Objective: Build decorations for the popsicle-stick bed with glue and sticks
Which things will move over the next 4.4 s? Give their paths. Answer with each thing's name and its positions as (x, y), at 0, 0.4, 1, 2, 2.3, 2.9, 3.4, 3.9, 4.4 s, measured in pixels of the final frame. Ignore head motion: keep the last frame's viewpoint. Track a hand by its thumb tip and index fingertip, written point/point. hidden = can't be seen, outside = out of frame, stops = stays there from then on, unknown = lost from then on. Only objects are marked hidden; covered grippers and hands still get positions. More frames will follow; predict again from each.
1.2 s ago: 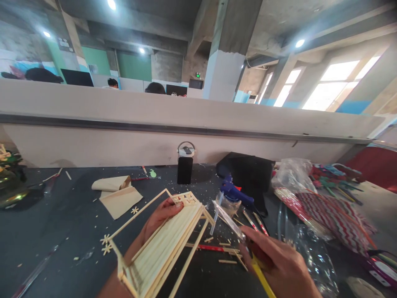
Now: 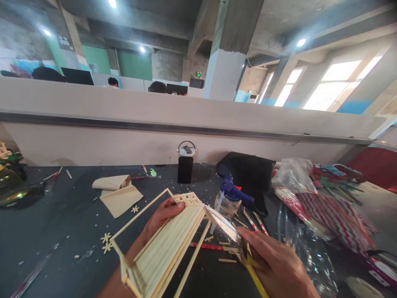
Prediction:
miniature popsicle-stick bed: (165, 245) (165, 245) (166, 246) (166, 247) (166, 247) (166, 248) (167, 252) (167, 254) (160, 225)
scissors with yellow and red handles: (241, 243) (246, 240) (242, 244) (243, 245) (243, 245) (245, 244) (239, 249) (239, 253) (247, 260)
left hand: (185, 206)/(188, 204) (184, 206)/(187, 204) (187, 206)/(187, 202) (186, 207)/(187, 205) (187, 207)/(188, 206) (187, 208)/(188, 204) (187, 211)/(190, 210) (189, 213)/(192, 213) (168, 201)/(167, 200)
right hand: (251, 246)/(235, 232) (247, 246)/(240, 231) (251, 247)/(235, 232) (247, 249)/(236, 234) (251, 248)/(237, 234) (252, 248)/(240, 234) (238, 253)/(227, 238) (236, 259)/(225, 246) (239, 268)/(235, 254)

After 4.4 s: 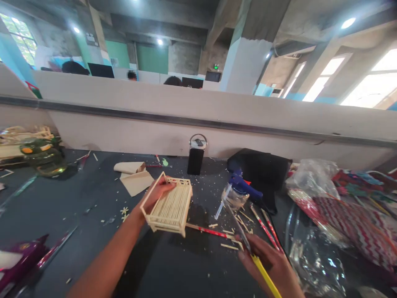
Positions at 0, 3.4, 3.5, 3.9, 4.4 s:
scissors with yellow and red handles: (248, 246) hidden hidden (204, 241) (201, 239)
small wooden flower decoration: (125, 210) (125, 215) (125, 213) (147, 213) (180, 224)
left hand: (178, 185)/(177, 185) (124, 212)/(127, 207) (124, 214)/(128, 212) (149, 213)/(148, 210) (184, 227)/(181, 220)

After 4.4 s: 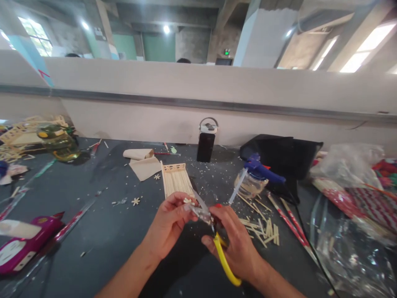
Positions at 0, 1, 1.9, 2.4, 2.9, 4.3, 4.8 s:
small wooden flower decoration: (189, 203) (193, 212) (189, 208) (192, 209) stops
left hand: (193, 207)/(190, 201) (197, 219)/(192, 212) (194, 214)/(191, 209) (193, 213)/(192, 206) (195, 217)/(193, 211) stops
right hand: (206, 235)/(207, 213) (204, 238)/(203, 215) (212, 233)/(203, 220) (213, 228)/(204, 211) (215, 232)/(202, 211) stops

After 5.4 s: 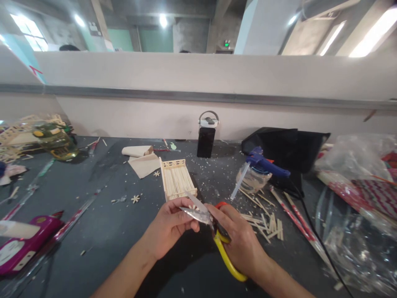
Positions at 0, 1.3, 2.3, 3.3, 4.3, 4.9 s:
left hand: (193, 215)/(195, 210) (198, 213)/(197, 212) (195, 212)/(195, 209) (201, 220)/(197, 216) (200, 216)/(197, 214) (199, 213)/(198, 213)

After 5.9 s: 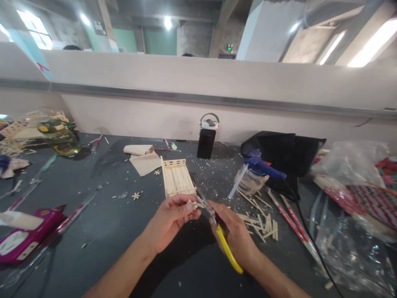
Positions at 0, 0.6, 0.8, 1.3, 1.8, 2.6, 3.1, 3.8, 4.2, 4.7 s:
scissors with yellow and red handles: (213, 216) (210, 218) (209, 217) (210, 219) (209, 219) (208, 217) (207, 218) (207, 219) (213, 216) (221, 212)
left hand: (195, 206)/(195, 202) (196, 208)/(196, 205) (195, 209)/(195, 206) (197, 209)/(196, 209) (197, 210)/(197, 211) (197, 209)/(197, 209) (197, 210)/(195, 210) (200, 210)/(197, 213) (200, 211)/(199, 213) (188, 197)/(196, 197)
right hand: (214, 222)/(203, 204) (217, 224)/(202, 202) (218, 225)/(202, 202) (219, 226)/(202, 202) (217, 225)/(201, 203) (216, 229)/(201, 207) (219, 231)/(200, 202) (217, 233)/(200, 210) (216, 223)/(206, 204) (215, 213)/(212, 200)

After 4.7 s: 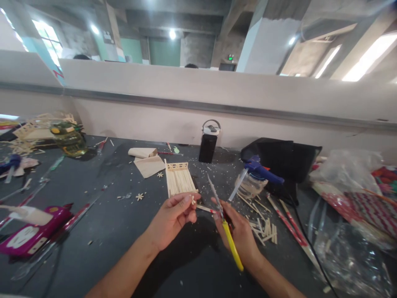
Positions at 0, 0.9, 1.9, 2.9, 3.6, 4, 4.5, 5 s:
scissors with yellow and red handles: (222, 214) (211, 221) (211, 221) (213, 221) (210, 223) (210, 223) (223, 215) (247, 253)
small wooden flower decoration: (193, 200) (197, 210) (200, 209) (199, 209) (199, 211) (200, 210) (196, 201) (201, 210)
left hand: (191, 197)/(198, 198) (199, 207)/(200, 214) (199, 207)/(200, 214) (200, 212)/(198, 216) (201, 212)/(196, 216) (200, 211)/(196, 215) (196, 200)/(197, 206) (203, 207)/(204, 211)
right hand: (217, 214)/(213, 202) (217, 228)/(203, 204) (219, 230)/(203, 206) (217, 228)/(204, 209) (217, 232)/(200, 210) (214, 233)/(200, 214) (229, 225)/(219, 209) (260, 268)/(243, 245)

